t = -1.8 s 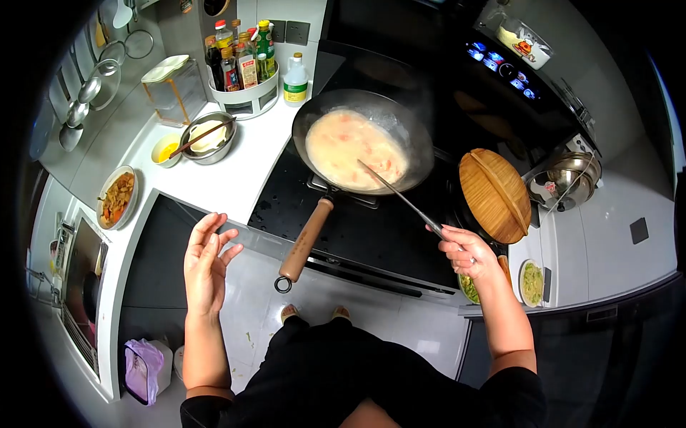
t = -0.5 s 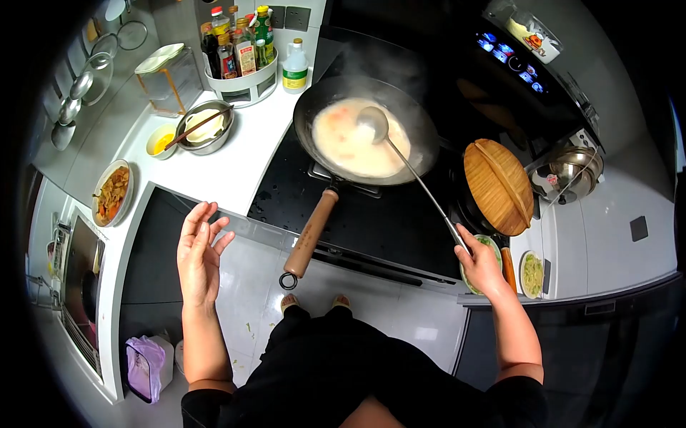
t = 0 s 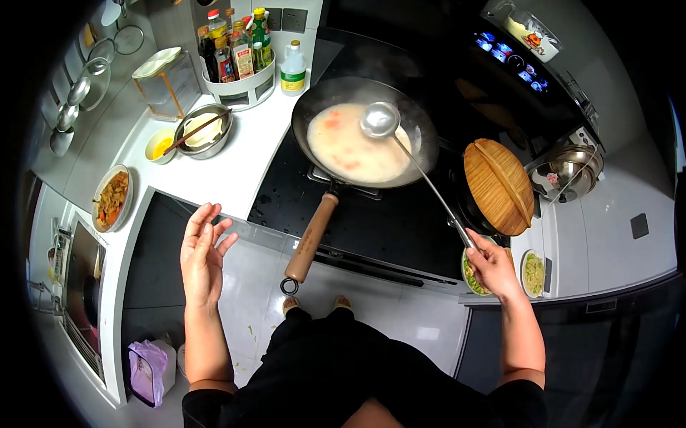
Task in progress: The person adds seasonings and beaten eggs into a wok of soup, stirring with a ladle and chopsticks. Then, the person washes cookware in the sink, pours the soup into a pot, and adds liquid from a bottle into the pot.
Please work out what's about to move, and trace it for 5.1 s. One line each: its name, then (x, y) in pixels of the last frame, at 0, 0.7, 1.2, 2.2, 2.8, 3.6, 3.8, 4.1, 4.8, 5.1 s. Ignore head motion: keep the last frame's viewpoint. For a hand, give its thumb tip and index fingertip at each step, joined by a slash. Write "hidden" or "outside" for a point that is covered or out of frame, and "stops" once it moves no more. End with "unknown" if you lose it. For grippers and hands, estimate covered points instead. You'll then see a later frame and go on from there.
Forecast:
long steel ladle: (412, 158) (375, 153) (361, 268) (382, 289) (434, 308) (485, 295) (375, 193) (422, 150) (425, 173) (425, 173)
left hand: (207, 223)/(211, 205) (182, 220)/(184, 203) (173, 214)/(174, 200) unknown
right hand: (470, 252)/(467, 231) (562, 301)/(550, 273) (594, 344)/(587, 313) (597, 375)/(600, 353) (594, 382)/(595, 358) (590, 365)/(590, 353) (568, 332)/(568, 312) (488, 216)/(482, 198) (548, 46)/(562, 41) (528, 24)/(533, 25)

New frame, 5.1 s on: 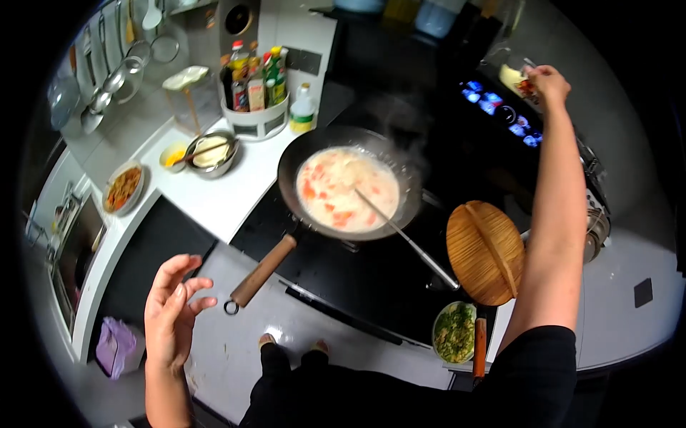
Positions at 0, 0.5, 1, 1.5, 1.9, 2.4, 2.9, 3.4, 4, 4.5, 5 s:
clear seasoning box with green-rimmed hinged lid: (519, 81) (505, 75) (216, 198) (142, 260) (145, 269) (192, 263) (222, 262) (225, 257) (233, 246) (216, 230) (210, 236)
small white seasoning spoon: hidden hidden hidden hidden hidden (200, 251) (231, 266) (252, 259) (269, 265) (352, 168) (373, 150)
left hand: (183, 285)/(188, 257) (232, 295)/(248, 263) (118, 215)/(177, 184) (98, 274)/(125, 270) (118, 272)/(121, 253) (135, 274)/(139, 252) (157, 265)/(162, 245) (158, 259)/(161, 237) (166, 245)/(171, 227) (150, 240)/(157, 223) (143, 246)/(153, 231)
right hand: (523, 70)/(530, 71) (522, 66)/(527, 74) (240, 228)/(258, 206) (160, 290)/(161, 278) (153, 312)/(138, 291) (210, 257)/(201, 245) (242, 265)/(241, 262) (265, 277)/(273, 283) (287, 255)/(282, 260) (367, 164)/(366, 167) (385, 153)/(386, 154)

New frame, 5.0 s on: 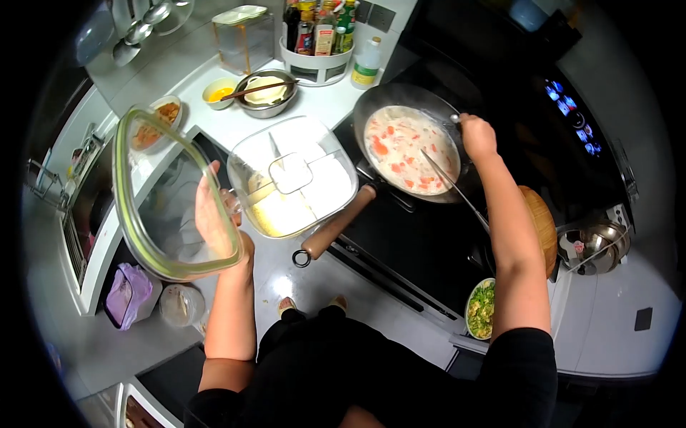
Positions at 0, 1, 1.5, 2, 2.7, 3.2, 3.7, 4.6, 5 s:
clear seasoning box with green-rimmed hinged lid: (290, 175) (295, 187) (309, 191) (330, 195) (351, 187) (332, 178) (330, 179) (342, 173) (332, 172)
small white seasoning spoon: (456, 118) (274, 214) (341, 145) (355, 164) (392, 153) (440, 106) (358, 155) hidden hidden
left hand: (203, 181)/(216, 164) (224, 181)/(229, 158) (224, 182)/(230, 160) (246, 172)/(246, 151) (272, 165)/(281, 147) (248, 165)/(255, 148) (245, 165)/(255, 147) (265, 156)/(275, 139) (255, 156)/(262, 138)
right hand: (467, 123)/(466, 124) (306, 221)/(295, 218) (372, 136)/(367, 135) (366, 165)/(358, 162) (414, 150)/(404, 148) (456, 111)/(455, 102) (373, 147)/(371, 143) (393, 128)/(383, 125) (459, 128)/(457, 126)

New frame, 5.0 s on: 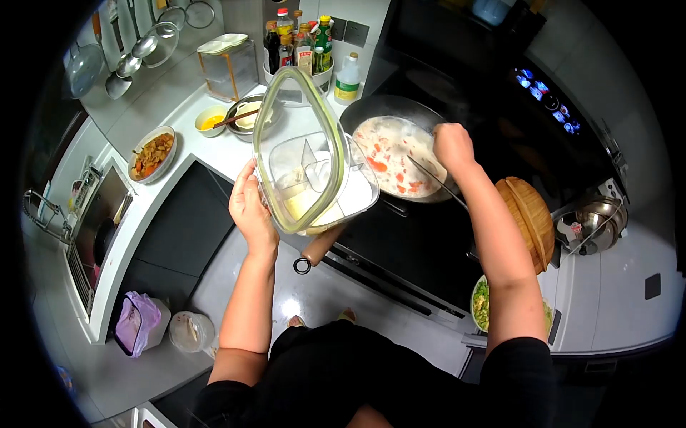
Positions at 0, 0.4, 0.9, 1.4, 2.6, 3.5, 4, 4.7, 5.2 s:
long steel ladle: (439, 183) (439, 183) (439, 183) (439, 183) (439, 183) (439, 183) (472, 179) (429, 190) (441, 161)
clear seasoning box with green-rimmed hinged lid: (322, 182) (322, 180) (317, 182) (320, 181) (586, 134) (582, 89) (572, 80) stops
small white seasoning spoon: hidden (370, 179) (352, 204) (377, 171) (590, 109) hidden hidden hidden hidden
left hand: (251, 174)/(256, 157) (247, 175)/(253, 159) (248, 175)/(253, 158) (249, 175)/(253, 158) (546, 47)/(555, 53) (577, 58)/(555, 51) (323, 80)/(312, 56) (251, 248)/(248, 235) (262, 251)/(261, 235)
right hand: (436, 129)/(434, 127) (393, 173)/(387, 168) (369, 197)/(363, 196) (403, 165)/(393, 162) (594, 249)/(595, 236) (568, 278)/(571, 273) (481, 223)/(479, 210) (493, 246)/(501, 244) (518, 223)/(519, 214)

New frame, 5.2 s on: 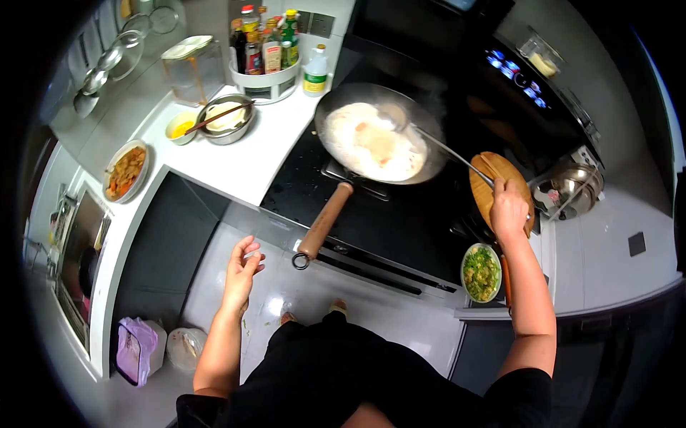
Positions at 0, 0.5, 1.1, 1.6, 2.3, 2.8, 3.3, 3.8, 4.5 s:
long steel ladle: (437, 143) (414, 168) (432, 140) (423, 176) (437, 132) (406, 163) (413, 157) (426, 182) (434, 144)
right hand: (501, 195)/(501, 187) (480, 215)/(481, 206) (495, 206)/(495, 192) (475, 215)/(474, 204) (501, 208)/(502, 191) (479, 230)/(476, 211) (476, 210)/(469, 186) (476, 225)/(473, 207) (500, 215)/(493, 195)

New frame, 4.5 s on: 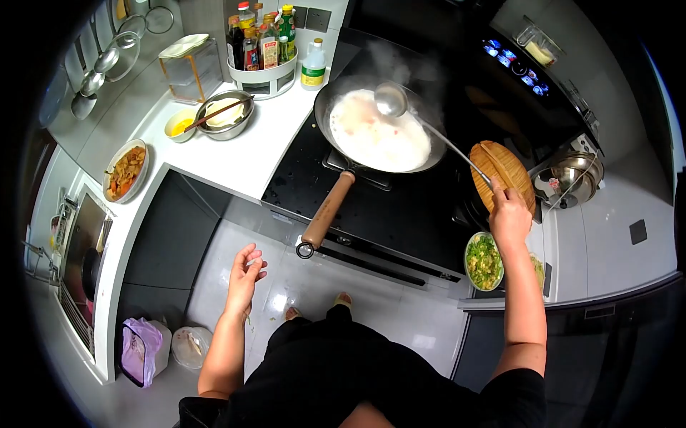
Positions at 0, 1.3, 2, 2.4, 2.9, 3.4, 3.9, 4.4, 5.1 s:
long steel ladle: (434, 131) (388, 171) (377, 266) (380, 262) (377, 287) (383, 295) (424, 313) (517, 317) (442, 148)
right hand: (501, 200)/(495, 181) (547, 264)/(545, 248) (608, 318)/(610, 294) (616, 321)/(616, 301) (614, 328)/(616, 309) (615, 331)/(622, 312) (612, 332)/(620, 315) (609, 331)/(615, 318) (559, 263)/(565, 250)

